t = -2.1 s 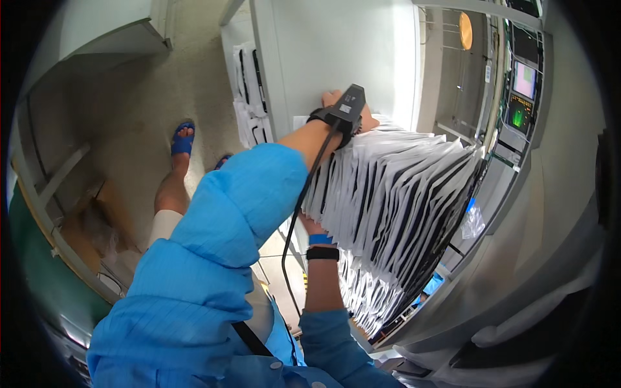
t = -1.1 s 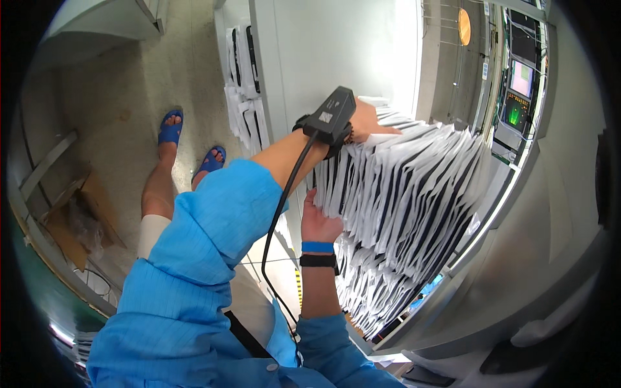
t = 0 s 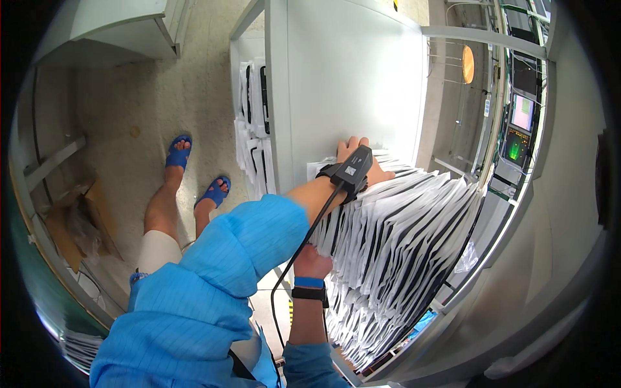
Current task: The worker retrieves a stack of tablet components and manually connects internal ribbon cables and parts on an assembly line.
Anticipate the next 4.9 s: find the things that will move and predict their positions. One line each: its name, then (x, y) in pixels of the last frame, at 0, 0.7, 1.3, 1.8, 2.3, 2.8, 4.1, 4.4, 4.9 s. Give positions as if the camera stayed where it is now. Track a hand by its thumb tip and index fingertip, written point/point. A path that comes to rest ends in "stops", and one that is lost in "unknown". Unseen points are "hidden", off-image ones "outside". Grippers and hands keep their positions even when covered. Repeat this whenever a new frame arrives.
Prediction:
left hand: (393, 176)/(365, 164) (393, 172)/(368, 166) (395, 178)/(376, 163) (401, 174)/(381, 162) (385, 156)/(374, 156) (390, 156)/(372, 154) (400, 173)/(387, 168) (395, 176)/(370, 174) (391, 184)/(369, 184)
right hand: (327, 242)/(322, 228) (311, 243)/(318, 235) (307, 240)/(319, 235) (314, 239)/(325, 234) (349, 227)/(352, 220) (352, 229)/(351, 220) (345, 227)/(338, 214) (336, 245)/(326, 228) (342, 253)/(339, 236)

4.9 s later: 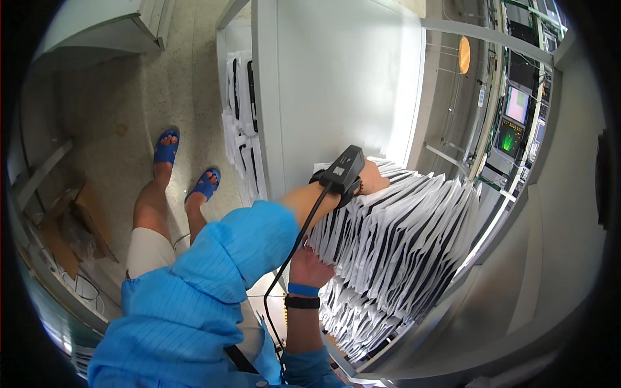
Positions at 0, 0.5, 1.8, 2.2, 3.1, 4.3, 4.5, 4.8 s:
black tablet housing on a white sheet: hidden hidden hidden hidden (384, 337) (392, 333) (396, 332) (380, 346)
left hand: (384, 181)/(362, 179) (374, 178)/(351, 168) (442, 299)/(451, 273) (398, 308)/(414, 291) (364, 343)/(367, 340) (382, 341)/(378, 341) (383, 341)/(377, 338) (361, 352)/(358, 351)
right hand: (335, 250)/(332, 233) (321, 241)/(313, 226) (274, 297)/(260, 280) (244, 325)/(240, 307) (216, 306)/(225, 290) (223, 310)/(223, 297) stops

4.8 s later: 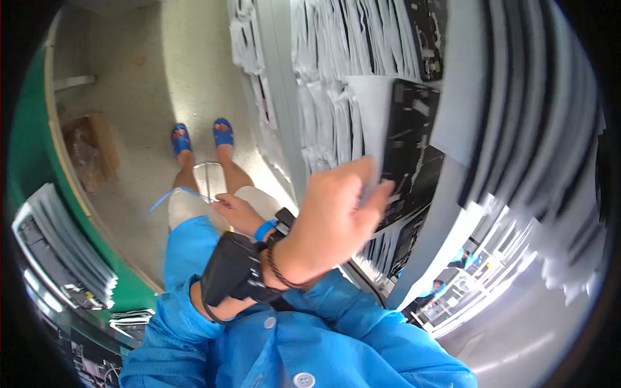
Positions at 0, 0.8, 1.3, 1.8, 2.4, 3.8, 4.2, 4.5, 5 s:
black tablet housing on a white sheet: (408, 150) (99, 341) (157, 250) (297, 173) (367, 151) (443, 153) (439, 143) hidden hidden
left hand: (381, 188)/(375, 187) (69, 334)/(61, 297) (78, 290)/(77, 258) (186, 232)/(187, 148) (309, 183)/(322, 117) (437, 174)/(439, 125) (430, 169)/(423, 120) (414, 171)/(410, 129) (393, 155)/(389, 117)
right hand: (212, 205)/(215, 198) (232, 209)/(233, 198) (354, 202)/(268, 211) (387, 200)/(369, 179) (400, 208)/(397, 183) (386, 221)/(370, 197) (373, 217)/(358, 195) (355, 222)/(339, 205) (336, 227)/(327, 209)

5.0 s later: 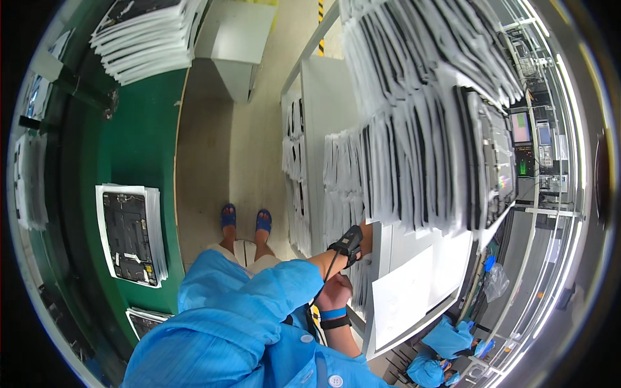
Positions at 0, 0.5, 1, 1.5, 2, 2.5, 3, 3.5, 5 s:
left hand: (379, 240)/(379, 218) (232, 227)/(234, 212) (183, 308)/(173, 304) (201, 322)/(203, 314) (192, 307)/(194, 307) (219, 350)/(221, 346) (214, 367)/(206, 372) (205, 364)/(198, 368) (179, 369)/(168, 370)
right hand: (339, 275)/(334, 264) (300, 235)/(290, 238) (220, 212)/(216, 218) (205, 208)/(204, 215) (207, 243)/(206, 249) (173, 270)/(173, 268) (209, 298)/(191, 283) (223, 311)/(216, 299) (232, 349)/(228, 348)

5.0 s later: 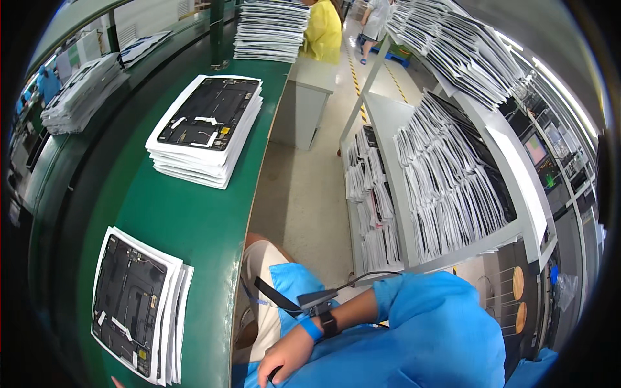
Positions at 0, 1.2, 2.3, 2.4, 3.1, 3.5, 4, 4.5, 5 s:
black tablet housing with taped cables on a white sheet: (128, 301) (134, 312) (121, 330) stops
left hand: outside/(115, 379) (159, 371)/(135, 360) (140, 375)/(131, 368) (140, 374)/(131, 367) (157, 374)/(140, 366) (156, 375)/(134, 362) (161, 375)/(145, 363) (163, 374)/(149, 366) (155, 375)/(138, 369)
right hand: (277, 384)/(267, 385) (154, 251)/(150, 236) (143, 357)/(140, 356) (143, 357)/(140, 355) (145, 359)/(142, 355) stops

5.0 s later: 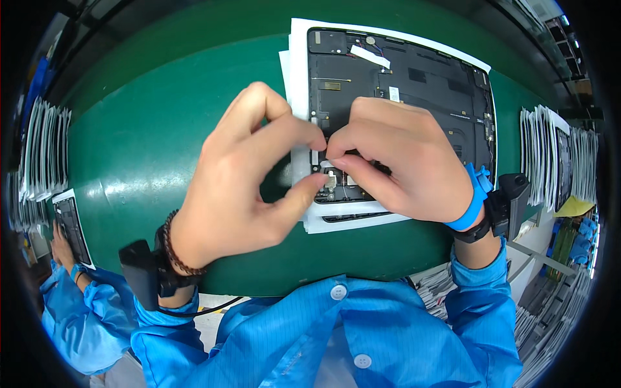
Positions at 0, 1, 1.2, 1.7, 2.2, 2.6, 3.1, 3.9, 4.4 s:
left hand: (308, 182)/(308, 150) (298, 176)/(306, 162) (303, 175)/(306, 163) (301, 176)/(308, 161) (305, 179)/(298, 154) (319, 207)/(292, 189) (325, 215)/(308, 199) (325, 204)/(316, 194) (325, 207)/(319, 171)
right hand: (347, 165)/(348, 153) (337, 159)/(346, 153) (339, 155)/(346, 152) (335, 150)/(341, 149) (344, 159)/(333, 149) (353, 172)/(359, 168) (355, 173)/(344, 165) (374, 179)/(371, 175) (351, 145)/(358, 136)

